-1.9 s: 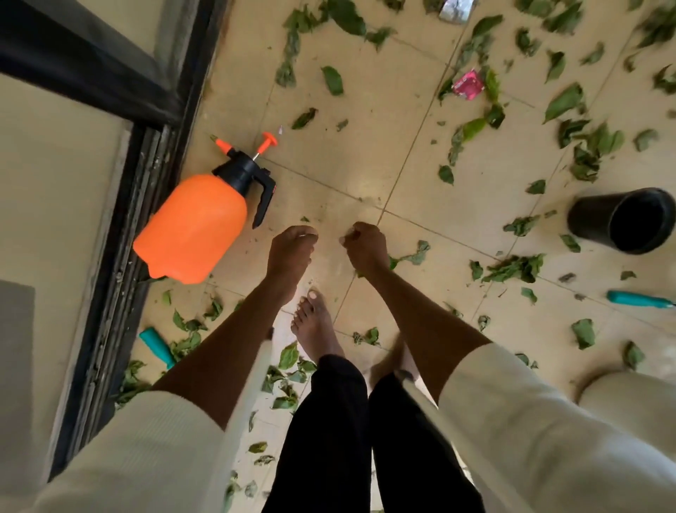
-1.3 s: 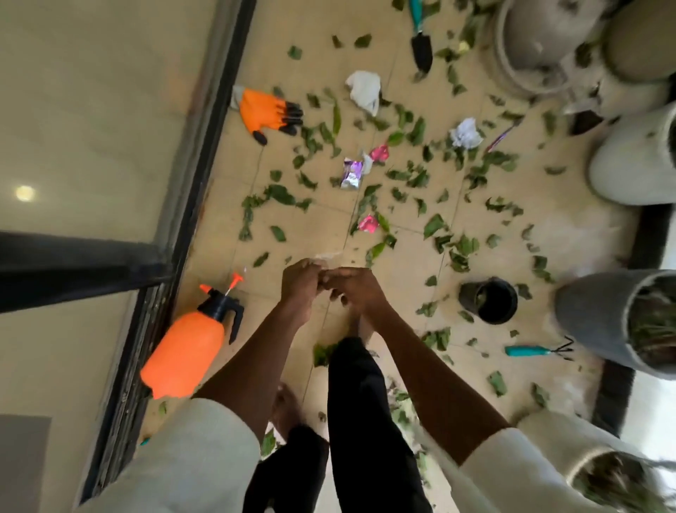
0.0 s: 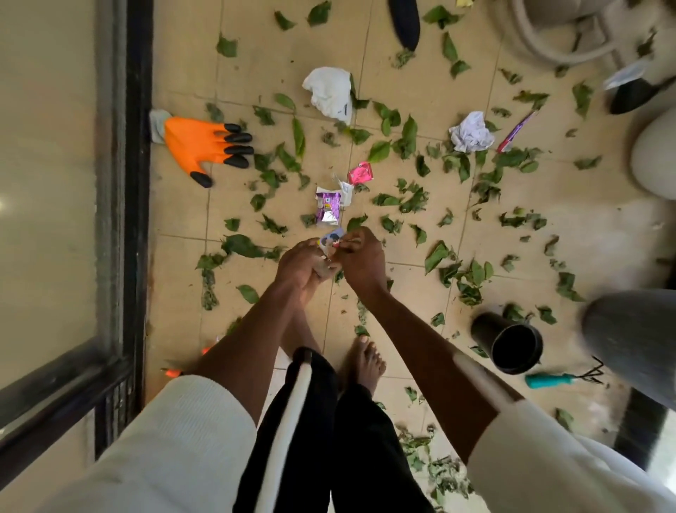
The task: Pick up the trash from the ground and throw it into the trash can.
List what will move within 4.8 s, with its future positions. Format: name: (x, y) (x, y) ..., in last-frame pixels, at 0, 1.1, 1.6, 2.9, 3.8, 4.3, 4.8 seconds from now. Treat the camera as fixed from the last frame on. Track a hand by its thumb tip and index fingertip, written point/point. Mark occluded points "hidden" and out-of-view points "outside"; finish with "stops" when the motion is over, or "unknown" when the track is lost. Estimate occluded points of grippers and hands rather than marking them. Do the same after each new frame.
purple and silver wrapper: (328, 206) hidden (298, 218) (314, 211) hidden hidden hidden
small white wrapper: (345, 194) (345, 194) (329, 193) (318, 163) hidden hidden hidden
pink wrapper: (361, 173) (361, 173) (361, 173) (349, 161) hidden hidden hidden
white tissue: (330, 92) (330, 92) (330, 92) (330, 92) (325, 89) (288, 49) (385, 51)
left hand: (331, 264)/(332, 248) (325, 202)/(329, 214) (292, 204)/(298, 195) (321, 170)/(322, 174) (284, 77)/(296, 65) (249, 38)/(278, 64) (406, 28)/(402, 33)
right hand: (341, 253)/(343, 240) (314, 228)/(322, 219) (343, 223)/(332, 201) (358, 168)/(352, 152) (348, 116)/(330, 108) (295, 55)/(307, 35) (398, 54)/(412, 40)

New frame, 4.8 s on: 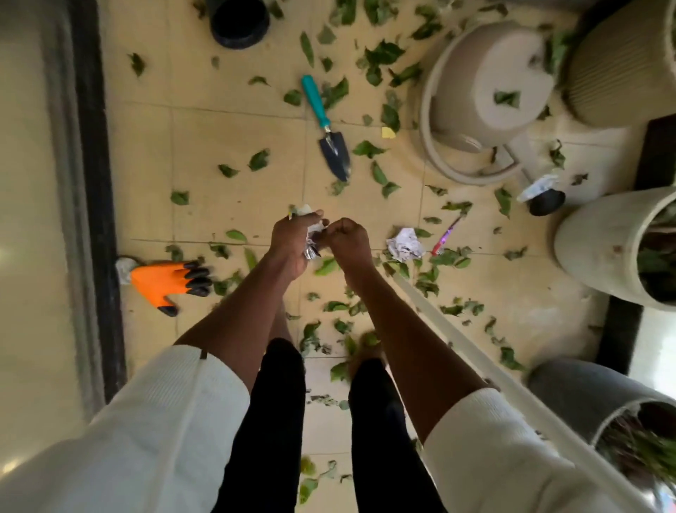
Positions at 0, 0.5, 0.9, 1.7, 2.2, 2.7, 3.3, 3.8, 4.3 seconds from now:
white tissue: (311, 224) (381, 241) (393, 259) hidden hidden hidden hidden hidden hidden
crumpled paper ball: (405, 244) (405, 241) (422, 253) (420, 221) (431, 233) (449, 249) (529, 186) (513, 162) (531, 130)
long purple and red wrapper: (446, 235) (446, 235) (446, 235) (448, 232) (452, 228) (491, 235) (548, 199) (529, 175) hidden
left hand: (323, 217)/(320, 222) (387, 208)/(392, 234) (410, 229)/(399, 243) (429, 231)/(435, 216) (439, 210)/(440, 228) (465, 233)/(455, 233) (548, 173)/(547, 174) (519, 145)/(527, 148) (568, 101)/(551, 121)
right hand: (316, 244)/(325, 238) (407, 272)/(401, 253) (436, 264)/(426, 261) (442, 240)/(444, 238) (447, 246)/(445, 242) (489, 238)/(491, 237) (557, 196)/(556, 189) (543, 185)/(545, 182) (551, 126)/(553, 114)

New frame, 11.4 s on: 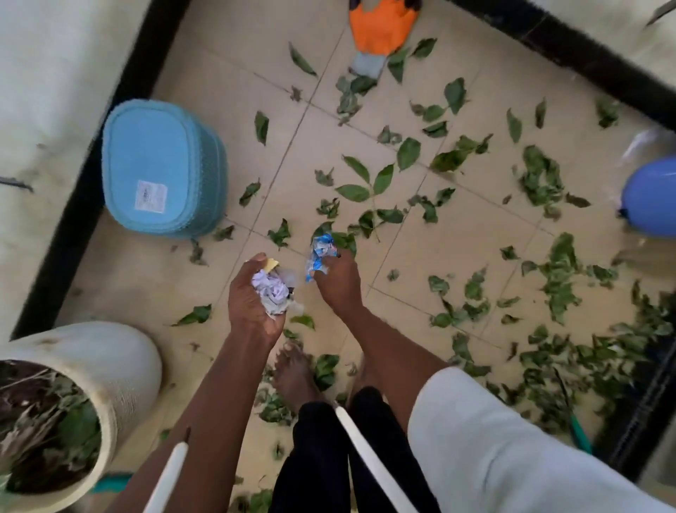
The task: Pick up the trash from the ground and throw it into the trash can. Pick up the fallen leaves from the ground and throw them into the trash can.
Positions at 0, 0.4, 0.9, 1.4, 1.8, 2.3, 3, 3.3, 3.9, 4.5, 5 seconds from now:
blue wrapper: (320, 255) (467, 253) outside (672, 205) (657, 134) outside outside outside outside outside hidden
right hand: (318, 278)/(322, 269) (547, 277)/(571, 256) outside outside outside outside outside outside outside outside outside

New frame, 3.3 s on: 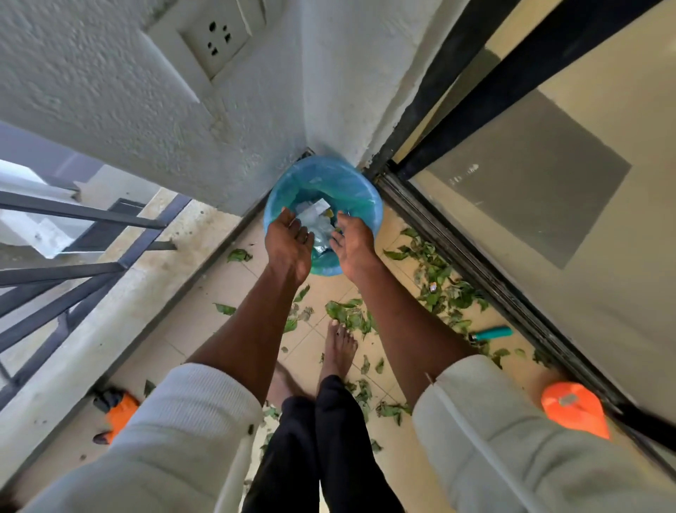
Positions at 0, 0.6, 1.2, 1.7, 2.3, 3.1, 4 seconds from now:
bunch of green leaves: hidden hidden hidden hidden (239, 387) (239, 387) (256, 419)
left hand: (292, 215)/(301, 214) (319, 270)/(323, 266) (328, 386)/(336, 393) (300, 512)/outside outside (135, 482)/(142, 487) (213, 443)/(218, 441)
right hand: (334, 216)/(333, 216) (358, 284)/(353, 274) (423, 428)/(425, 427) outside outside (208, 496)/(224, 449) (266, 425)/(240, 417)

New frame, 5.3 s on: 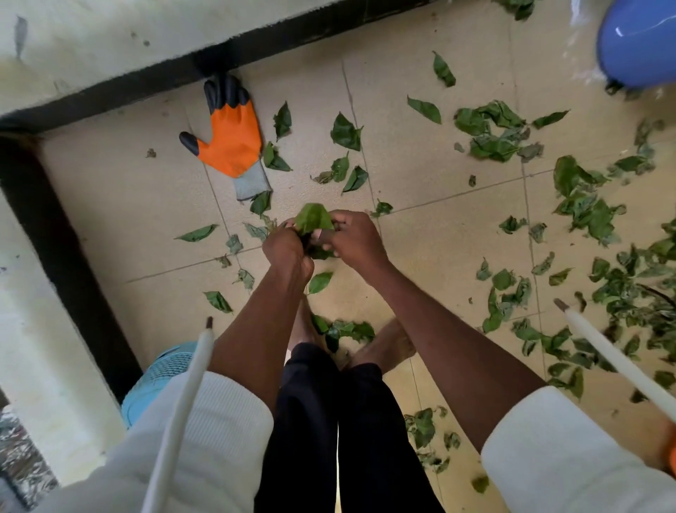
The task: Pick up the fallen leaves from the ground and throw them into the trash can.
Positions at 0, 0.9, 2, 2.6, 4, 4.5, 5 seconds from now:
bunch of green leaves: (314, 222) (285, 248) (312, 220) (297, 215) (295, 201) (335, 102) (445, 41)
left hand: (295, 239)/(302, 223) (287, 223)/(281, 222) (312, 209)/(314, 199) (296, 197)/(298, 187) (295, 178)/(295, 170) (310, 33)/(327, 54) outside
right hand: (319, 236)/(315, 230) (344, 240)/(341, 239) (385, 225)/(387, 201) (349, 202)/(343, 199) (359, 185)/(354, 184) (348, 92)/(344, 88) (469, 7)/outside

